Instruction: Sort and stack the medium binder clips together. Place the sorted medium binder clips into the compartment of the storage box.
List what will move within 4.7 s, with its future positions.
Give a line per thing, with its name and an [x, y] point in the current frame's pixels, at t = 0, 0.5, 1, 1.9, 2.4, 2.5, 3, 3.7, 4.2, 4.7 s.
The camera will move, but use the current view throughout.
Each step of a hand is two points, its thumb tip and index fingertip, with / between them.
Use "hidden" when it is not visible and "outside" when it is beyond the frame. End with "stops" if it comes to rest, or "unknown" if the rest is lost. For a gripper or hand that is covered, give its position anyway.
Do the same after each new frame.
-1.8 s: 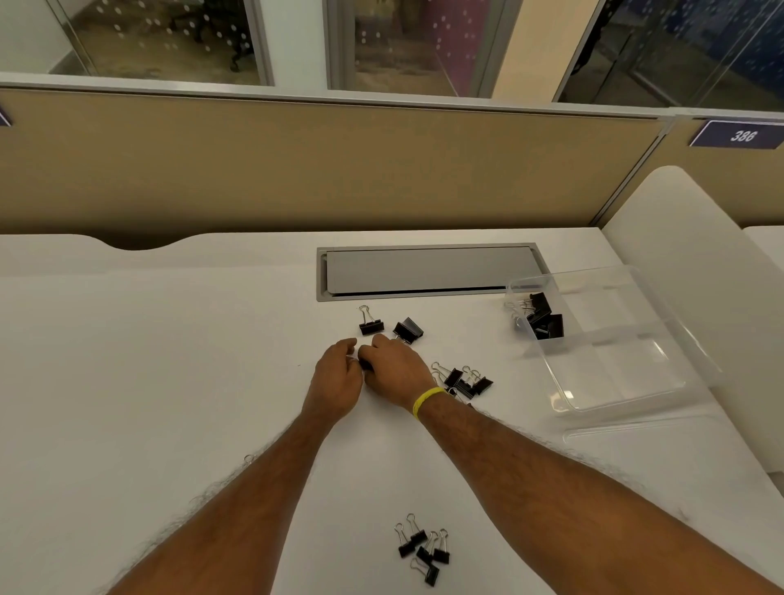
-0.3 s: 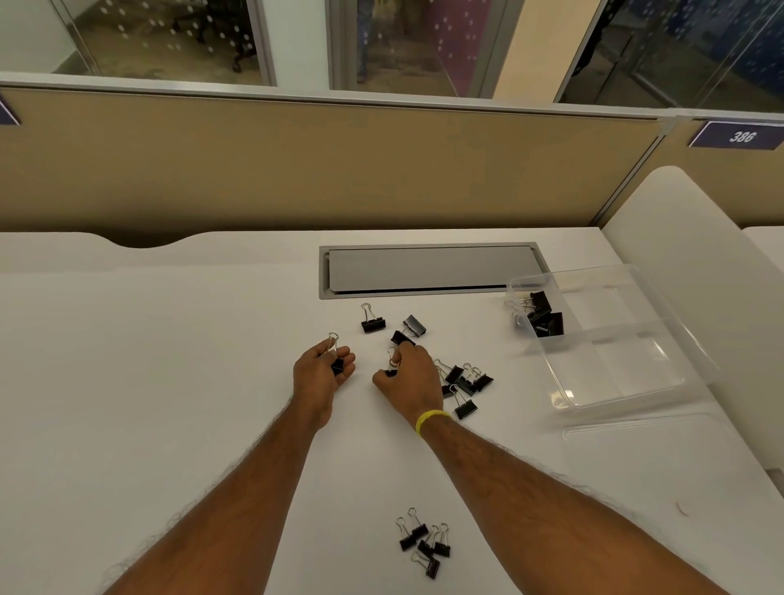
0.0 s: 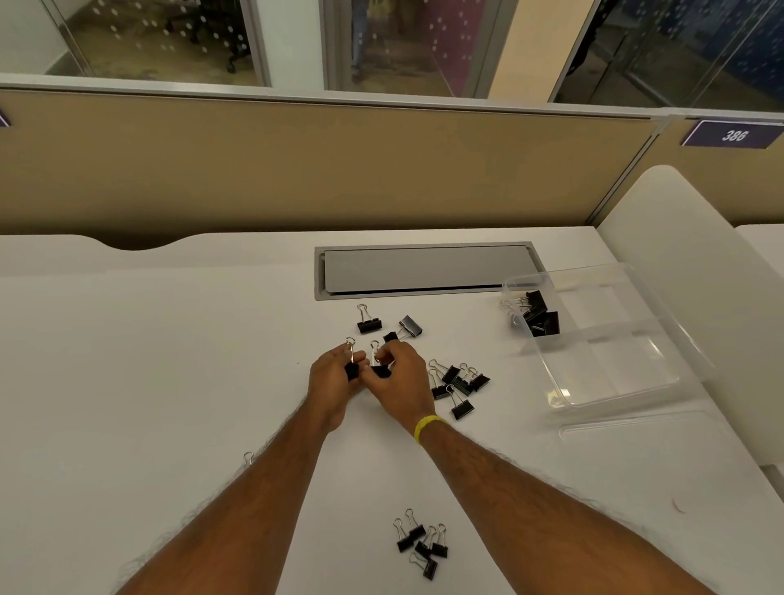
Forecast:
bunch of medium black binder clips: [365, 369] [358, 361] [347, 358] [333, 353] [329, 356] [331, 355] [376, 367] [510, 398] [598, 358] [598, 296]
left hand: [350, 354]/[357, 347] [353, 342]/[370, 345] [344, 347]/[349, 348] [326, 340]/[330, 338] [321, 345]/[325, 343] [324, 345]/[329, 343] [366, 360]/[380, 352] [508, 389]/[541, 389] [617, 351]/[621, 350] [618, 260]/[628, 283]
right hand: [366, 368]/[377, 362] [348, 381]/[348, 370] [413, 345]/[395, 317] [357, 313]/[365, 303] [364, 327]/[369, 322] [365, 329]/[366, 326] [385, 366]/[383, 355] [542, 406]/[532, 384] [616, 364]/[620, 346] [622, 287]/[600, 284]

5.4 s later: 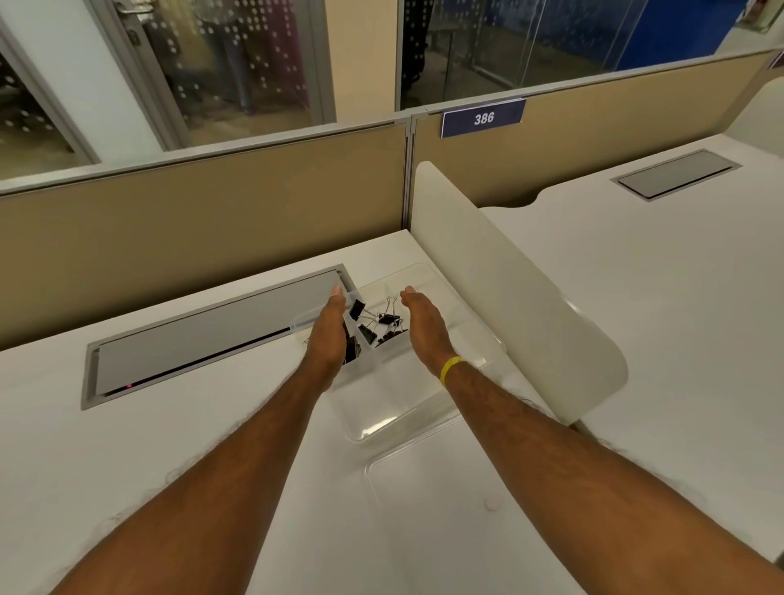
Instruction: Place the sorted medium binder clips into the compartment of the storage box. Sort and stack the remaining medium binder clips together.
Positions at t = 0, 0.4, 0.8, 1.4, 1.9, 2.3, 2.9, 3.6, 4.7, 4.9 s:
bunch of medium black binder clips: [233, 459] [233, 459] [233, 459] [233, 459] [233, 459] [235, 466] [239, 468] [181, 499] [167, 504] [168, 502]
left hand: [336, 290]/[346, 293] [334, 368]/[337, 355] [302, 466]/[289, 428] [200, 548]/[191, 498] [191, 524]/[187, 481] [196, 510]/[194, 476] [196, 506]/[199, 478] [161, 470]/[195, 469] [168, 479]/[179, 477] [155, 476]/[185, 474]
right hand: [408, 293]/[398, 290] [367, 368]/[370, 350] [323, 462]/[333, 416] [249, 528]/[267, 465] [227, 510]/[249, 434] [249, 485]/[250, 448] [263, 474]/[258, 466] [164, 510]/[163, 481] [218, 470]/[235, 453] [156, 518]/[172, 482]

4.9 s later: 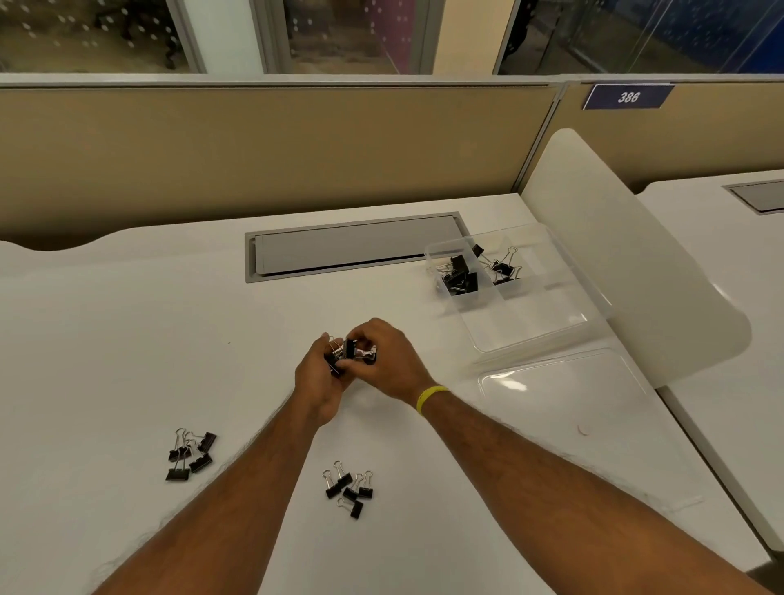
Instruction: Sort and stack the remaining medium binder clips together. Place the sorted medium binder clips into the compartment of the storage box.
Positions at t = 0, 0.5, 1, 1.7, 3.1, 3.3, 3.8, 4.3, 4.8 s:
bunch of medium black binder clips: [347, 356] [324, 367] [318, 369] [325, 374] [420, 349] [450, 337] [539, 298] [560, 252] [529, 255]
left hand: [329, 337]/[347, 343] [314, 345]/[327, 351] [308, 346]/[321, 352] [315, 350]/[328, 357] [419, 335]/[436, 337] [453, 321]/[471, 323] [558, 290]/[574, 297] [554, 252]/[537, 244] [511, 271]/[513, 267]
right hand: [338, 364]/[346, 343] [385, 355]/[372, 339] [358, 355]/[363, 344] [382, 372]/[380, 363] [421, 349]/[415, 334] [461, 337]/[455, 318] [538, 290]/[532, 287] [588, 230]/[571, 237] [559, 235]/[549, 232]

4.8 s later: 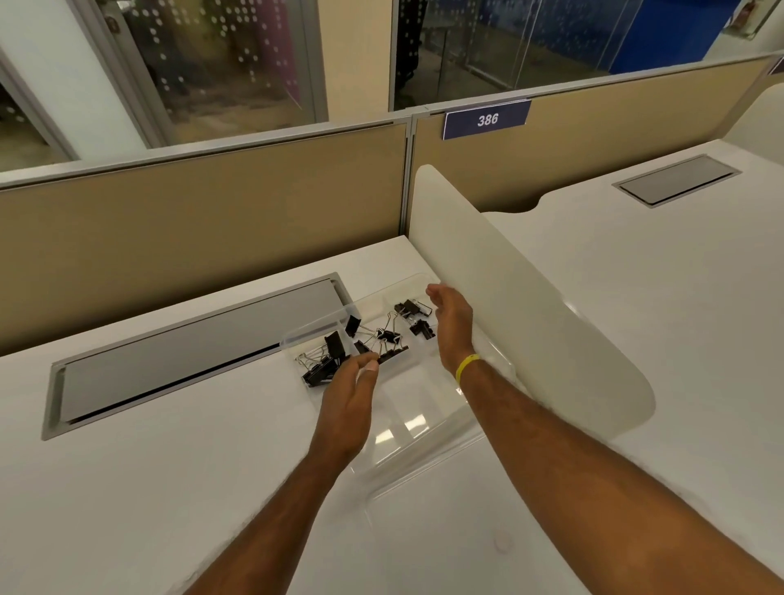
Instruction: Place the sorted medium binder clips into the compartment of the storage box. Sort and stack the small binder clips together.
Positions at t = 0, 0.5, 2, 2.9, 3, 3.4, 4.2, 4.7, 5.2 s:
left hand: [368, 364]/[377, 353] [353, 380]/[356, 370] [328, 413]/[323, 395] outside outside outside outside outside outside
right hand: [433, 294]/[423, 290] [377, 349]/[387, 315] [409, 351]/[397, 338] outside/[211, 571] outside outside outside outside outside

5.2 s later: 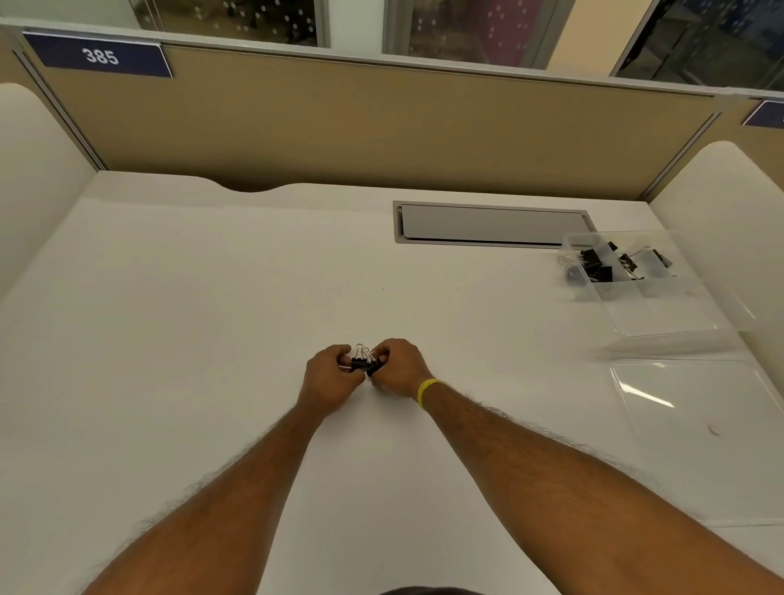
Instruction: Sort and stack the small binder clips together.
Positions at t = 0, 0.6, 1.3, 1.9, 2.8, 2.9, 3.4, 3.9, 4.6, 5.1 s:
bunch of small black binder clips: [363, 362] [379, 362] [456, 353] [616, 333] [610, 312] stops
left hand: [359, 374]/[350, 352] [371, 364]/[380, 353] [444, 359]/[469, 341] [532, 344]/[545, 327] [599, 335]/[600, 323] [599, 337]/[600, 325] [570, 353]/[559, 335] [505, 405]/[486, 370] [487, 440]/[490, 403] [482, 435]/[488, 405]
right hand: [374, 375]/[372, 360] [388, 370]/[379, 357] [472, 342]/[456, 340] [651, 314]/[628, 316] [685, 275]/[642, 288] [693, 275]/[647, 288] [654, 339]/[643, 329] [557, 413]/[570, 372] [487, 447]/[501, 416] [501, 443]/[504, 428]

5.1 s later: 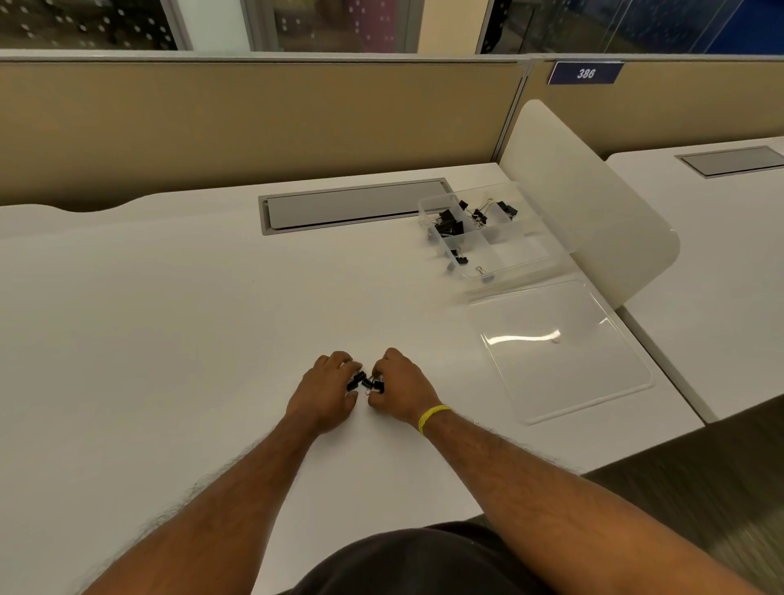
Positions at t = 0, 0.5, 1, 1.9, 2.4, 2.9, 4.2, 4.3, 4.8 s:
bunch of small black binder clips: [366, 383] [365, 378] [376, 368] [343, 369] [316, 373] [304, 376] [320, 373] [317, 375] [313, 376]
left hand: [354, 391]/[359, 364] [346, 383]/[351, 358] [368, 348]/[372, 341] [329, 342]/[347, 348] [308, 351]/[326, 355] [293, 353]/[311, 359] [310, 354]/[329, 358] [307, 356]/[327, 360] [304, 356]/[323, 361]
right hand: [372, 394]/[377, 380] [387, 393]/[385, 387] [382, 370]/[386, 365] [365, 378]/[371, 371] [363, 376]/[375, 361] [345, 388]/[353, 373] [347, 362]/[340, 359] [357, 371]/[347, 364] [351, 395]/[359, 387]

